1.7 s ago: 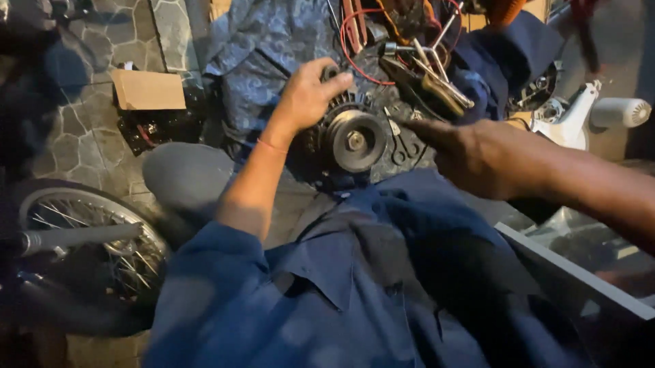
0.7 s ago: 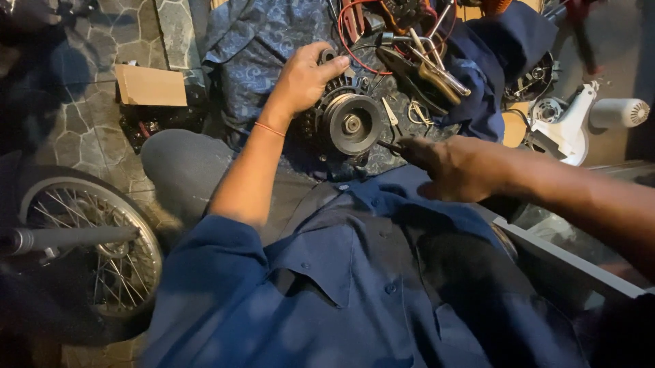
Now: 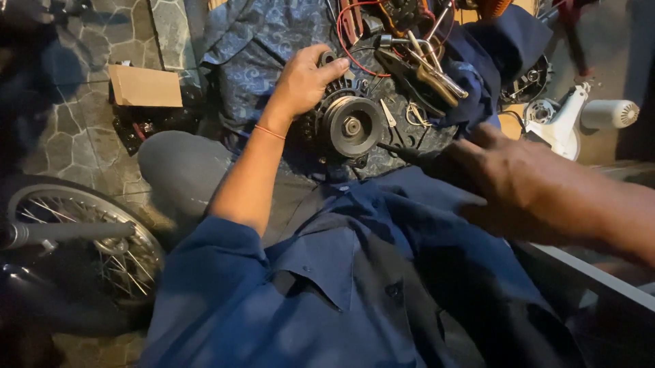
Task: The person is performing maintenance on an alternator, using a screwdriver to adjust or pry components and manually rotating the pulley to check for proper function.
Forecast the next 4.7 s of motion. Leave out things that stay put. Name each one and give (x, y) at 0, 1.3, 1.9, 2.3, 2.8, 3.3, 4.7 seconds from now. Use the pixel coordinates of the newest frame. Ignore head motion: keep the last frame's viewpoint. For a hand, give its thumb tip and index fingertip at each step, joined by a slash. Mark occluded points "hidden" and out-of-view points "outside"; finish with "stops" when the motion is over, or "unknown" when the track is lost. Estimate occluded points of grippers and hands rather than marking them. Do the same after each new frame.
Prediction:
large black-handled screwdriver: (450, 172) (441, 157) (437, 163) (435, 169) (445, 182) (391, 178) (357, 47)
left hand: (345, 63)/(340, 67) (339, 57)/(336, 65) (338, 57)/(335, 65) (339, 61)/(336, 69) (342, 59)/(335, 71) (348, 65)/(325, 66) (311, 157)/(309, 165)
right hand: (475, 196)/(467, 178) (447, 177)/(443, 154) (441, 168)/(434, 156) (449, 173)/(438, 164) (410, 175)/(393, 155) (385, 150)/(375, 143) (336, 50)/(341, 27)

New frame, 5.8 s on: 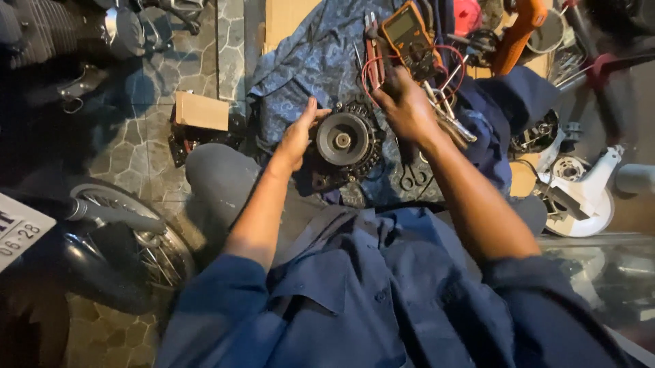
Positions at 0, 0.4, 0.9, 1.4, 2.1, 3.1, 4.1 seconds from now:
black alternator with pulley: (345, 143) (342, 142) (351, 157) (364, 160) (364, 160) (351, 158) (369, 151)
large black-handled screwdriver: (397, 112) (394, 169) (391, 163) (403, 160) (408, 152) (419, 192) (448, 153)
left hand: (311, 101)/(331, 110) (325, 106)/(341, 114) (338, 133)/(323, 121) (365, 146)/(329, 117) (359, 122)/(352, 119) (334, 116)/(335, 112) (363, 112)/(361, 109)
right hand: (375, 96)/(385, 80) (369, 154)/(372, 155) (383, 142)/(373, 138) (389, 143)/(383, 141) (384, 141)/(381, 137) (410, 197)/(421, 167) (430, 155)/(410, 125)

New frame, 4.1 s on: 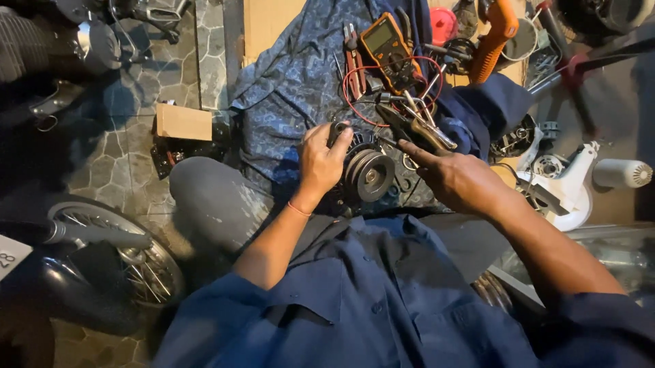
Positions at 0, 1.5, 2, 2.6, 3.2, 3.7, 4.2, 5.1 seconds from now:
black alternator with pulley: (360, 170) (358, 168) (351, 159) (351, 157) (352, 158) (346, 167) (338, 170) (317, 169)
large black-handled screwdriver: (440, 170) (433, 152) (429, 153) (424, 138) (420, 166) (447, 206) (426, 226) (412, 175)
left hand: (353, 130)/(351, 126) (352, 135)/(356, 126) (341, 133)/(355, 122) (341, 135)/(353, 122) (340, 134)/(356, 123) (332, 131)/(346, 126) (319, 130)/(336, 127) (298, 128)/(316, 127)
right hand: (422, 171)/(401, 141) (475, 163)/(452, 125) (481, 179)/(436, 143) (452, 163)/(419, 132) (427, 186)/(411, 150) (421, 210)/(408, 168) (422, 237)/(397, 198) (409, 190)/(399, 147)

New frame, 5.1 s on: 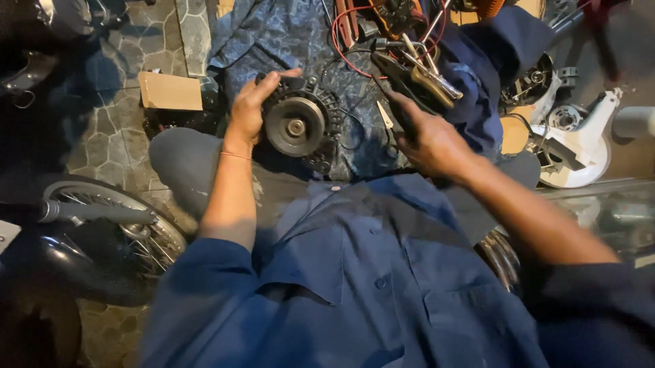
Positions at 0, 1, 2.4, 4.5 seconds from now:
black alternator with pulley: (301, 124) (293, 133) (311, 134) (314, 125)
large black-handled screwdriver: (407, 125) (412, 58) (382, 103) hidden
left hand: (274, 76)/(297, 74) (263, 82)/(285, 84) (269, 93)/(286, 90) (268, 82)/(284, 80)
right hand: (405, 142)/(392, 93) (401, 86)/(408, 67) (371, 116)/(383, 112) unknown

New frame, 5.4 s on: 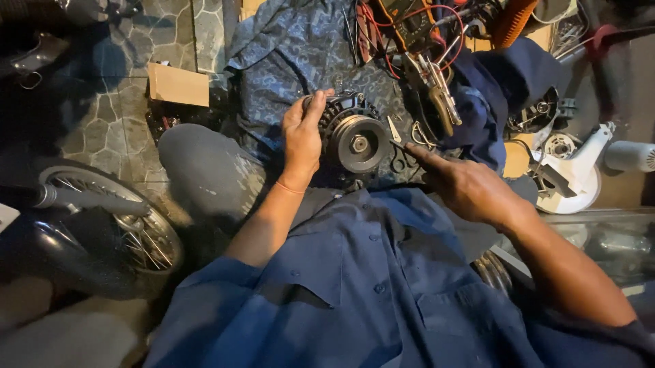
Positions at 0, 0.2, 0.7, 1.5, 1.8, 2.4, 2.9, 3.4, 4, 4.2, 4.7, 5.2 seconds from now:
black alternator with pulley: (352, 136) (354, 136) (356, 135) (356, 135) (356, 134) (359, 133) (350, 134) (354, 132) (345, 121) (347, 116) (343, 112) (348, 119)
large black-handled screwdriver: (440, 174) (442, 179) (442, 169) (445, 164) (447, 169) (448, 160) (446, 168) (444, 170) (423, 167) (431, 160) (431, 152) (436, 162)
right hand: (427, 183)/(411, 149) (429, 183)/(409, 151) (440, 168)/(410, 145) (474, 170)/(462, 137) (482, 186)/(472, 158) (479, 182)/(453, 144) (462, 176)/(454, 178) (479, 198)/(463, 155) (460, 204)/(434, 154) (467, 194)/(439, 143) (448, 178)/(437, 162) (440, 179)/(446, 162)

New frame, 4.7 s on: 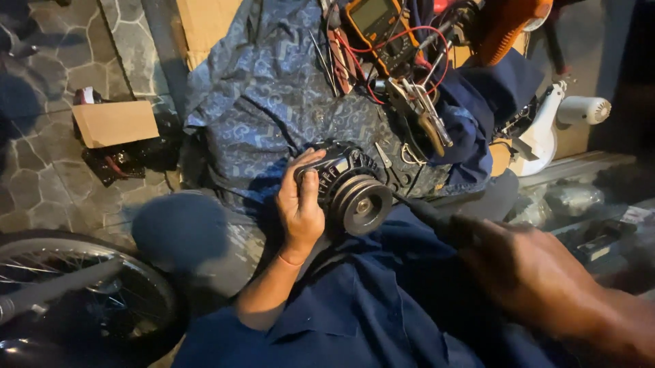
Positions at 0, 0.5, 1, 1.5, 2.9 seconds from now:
black alternator with pulley: (350, 189) (356, 197) (354, 203) (350, 188) (350, 199)
large black-handled screwdriver: (448, 226) (455, 237) (443, 240) (440, 227) (441, 227)
right hand: (473, 263)/(456, 237) (465, 265)/(461, 230) (480, 276)/(439, 220) (481, 270)/(452, 219) (485, 278)/(471, 237)

